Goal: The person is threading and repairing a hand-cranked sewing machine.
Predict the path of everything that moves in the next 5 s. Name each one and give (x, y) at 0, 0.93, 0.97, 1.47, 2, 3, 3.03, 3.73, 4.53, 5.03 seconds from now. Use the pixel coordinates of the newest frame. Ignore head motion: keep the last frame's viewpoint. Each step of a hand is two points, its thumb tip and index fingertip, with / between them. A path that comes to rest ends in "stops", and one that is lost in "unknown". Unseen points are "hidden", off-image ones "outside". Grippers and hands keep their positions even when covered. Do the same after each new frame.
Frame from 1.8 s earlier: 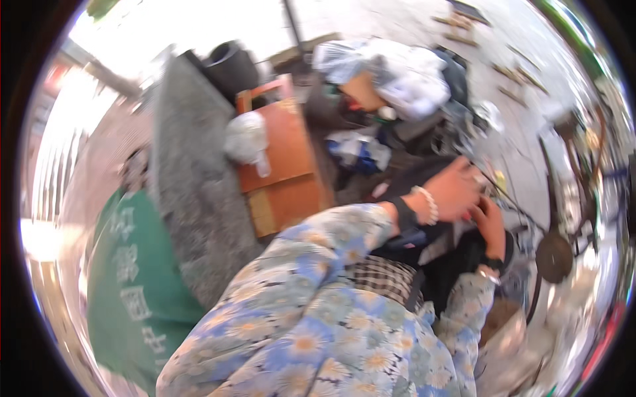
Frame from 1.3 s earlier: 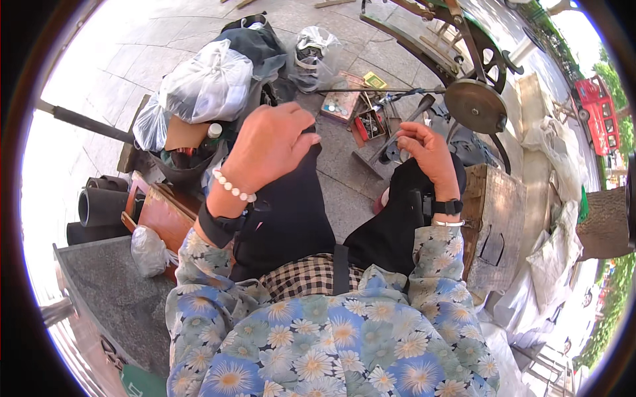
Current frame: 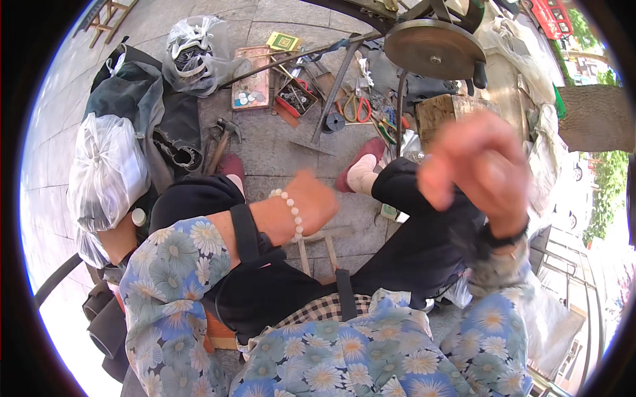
left hand: (312, 215)/(313, 212) (313, 233)/(315, 223) (312, 234)/(314, 224) (312, 233)/(314, 218) (317, 228)/(319, 210) (317, 235)/(317, 212) (316, 235)/(316, 212) (310, 237)/(312, 215) (316, 227)/(315, 210) (317, 226)/(315, 208)
right hand: (486, 169)/(448, 148) (339, 165)/(341, 157) (340, 165)/(340, 158) (349, 147)/(350, 131) (351, 131)/(349, 125) (316, 105)/(313, 98) (315, 104)/(311, 98) (309, 101)/(310, 91) (318, 108)/(321, 103) (314, 105)/(318, 99)

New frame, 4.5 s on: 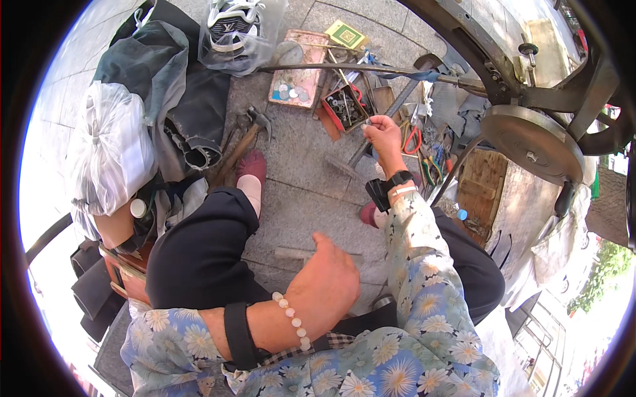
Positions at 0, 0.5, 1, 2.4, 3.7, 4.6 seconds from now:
red rectangular tin of small metal parts: (345, 108) (345, 108) (351, 111) (434, 156) (429, 165) (405, 187)
thin metal rod: (347, 107) (347, 107) (352, 110) (444, 169) (441, 175) hidden
left hand: (337, 285)/(340, 266) (339, 287)/(341, 265) (336, 288)/(342, 264) (424, 182)/(408, 104) (400, 196)/(410, 108) (394, 207)/(398, 205)
right hand: (366, 126)/(371, 121) (362, 120)/(368, 113) (347, 128)/(351, 131) (456, 199)/(445, 199) (468, 222)/(473, 148) (411, 223)/(424, 161)

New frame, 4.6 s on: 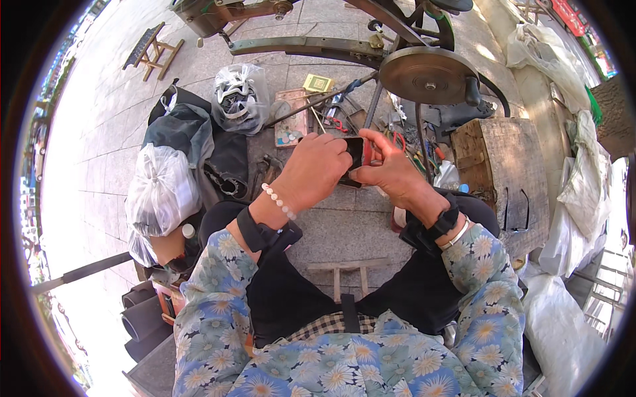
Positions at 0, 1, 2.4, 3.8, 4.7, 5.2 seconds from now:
red rectangular tin of small metal parts: (353, 159) (347, 158) (339, 160) (342, 156) (344, 157) (340, 153)
thin metal rod: hidden (334, 135) (337, 132) (336, 132) (336, 128) (299, 119)
left hand: (340, 170)/(341, 167) (324, 139)/(328, 132) (325, 127)/(336, 123) (329, 129)/(337, 124) (326, 125)/(334, 120) (288, 105)/(296, 101)
right hand: (354, 175)/(359, 136) (366, 171)/(362, 134) (360, 175)/(362, 134) (361, 169)/(359, 135) (361, 170)/(359, 132) (367, 166)/(366, 131)

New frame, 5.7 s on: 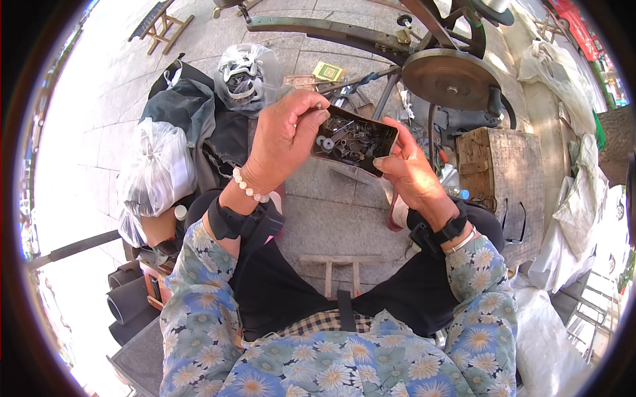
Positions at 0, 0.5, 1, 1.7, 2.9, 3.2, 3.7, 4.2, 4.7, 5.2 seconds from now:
red rectangular tin of small metal parts: (354, 141) (354, 140) (351, 143) (348, 149) (348, 149) (351, 154) (354, 152) (362, 141) (363, 148) (360, 160)
thin metal rod: (321, 111) (324, 121) (319, 111) (322, 117) (317, 123) (326, 128) (339, 121) (326, 125) (331, 140) (342, 144)
left hand: (321, 112)/(323, 109) (316, 112)/(323, 107) (321, 111)/(321, 108) (320, 111)/(314, 115) (312, 97)/(313, 107) (324, 105)/(324, 112) (339, 122)/(337, 121) (326, 114)/(331, 120) (337, 132)/(338, 140) (343, 137)/(347, 142)
right hand: (380, 161)/(384, 122) (380, 160)/(380, 124) (377, 162)/(379, 124) (377, 164)/(376, 126) (377, 165)/(371, 128) (379, 162)/(370, 132) (379, 163)/(377, 125) (387, 148)/(383, 121) (384, 133)/(383, 121) (374, 139)/(368, 132)

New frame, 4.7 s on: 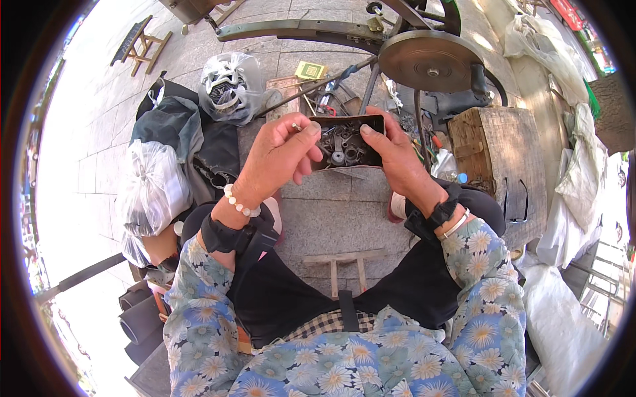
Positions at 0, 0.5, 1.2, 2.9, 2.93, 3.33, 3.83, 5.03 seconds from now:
red rectangular tin of small metal parts: (347, 143) (345, 155) (341, 156) (344, 154) (344, 154) (346, 154) (346, 144) (342, 145)
thin metal rod: (311, 139) (322, 141) (309, 146) (317, 145) (318, 145) (318, 152) (320, 149) (329, 160)
left hand: (315, 130)/(318, 138) (322, 135)/(327, 139) (314, 130)/(313, 144) (326, 137)/(330, 141) (325, 136)/(329, 142) (323, 152)/(320, 155) (323, 148)/(326, 148) (326, 164)/(333, 162)
right hand: (365, 126)/(365, 113) (356, 133)/(351, 127) (360, 129)/(352, 122) (361, 132)/(353, 120) (362, 132)/(353, 120) (362, 132)/(356, 118) (363, 127)/(360, 113) (364, 127)/(359, 114)

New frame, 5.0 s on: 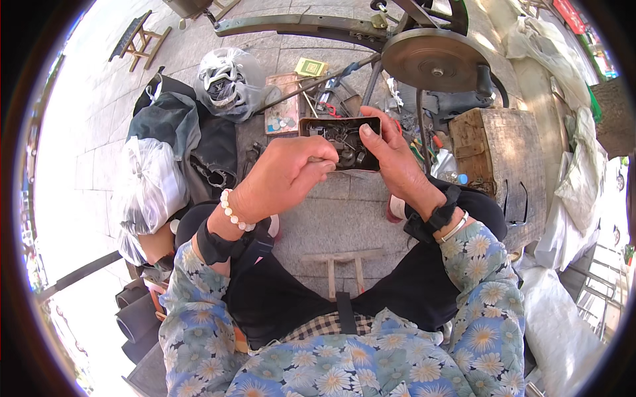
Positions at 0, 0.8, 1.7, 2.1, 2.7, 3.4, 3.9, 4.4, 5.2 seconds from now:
red rectangular tin of small metal parts: (340, 144) (339, 143) (340, 150) (343, 148) (347, 147) (348, 143) (352, 142) (356, 144) (352, 149)
thin metal rod: (326, 160) (316, 141) (307, 142) (300, 138) (299, 138) (313, 145) (312, 135) (307, 142) (310, 135)
left hand: (323, 163)/(329, 162) (317, 141)/(324, 138) (311, 136)/(312, 141) (303, 131)/(303, 136) (310, 135)/(310, 139) (318, 145)/(318, 141) (318, 138)/(315, 136) stops
right hand: (362, 126)/(358, 112) (359, 127)/(353, 118) (354, 146)/(357, 115) (359, 146)/(362, 112) (362, 143)/(365, 113) (366, 140)/(368, 111) (368, 141)/(369, 112) (374, 141)/(373, 109) (373, 143)/(365, 120)

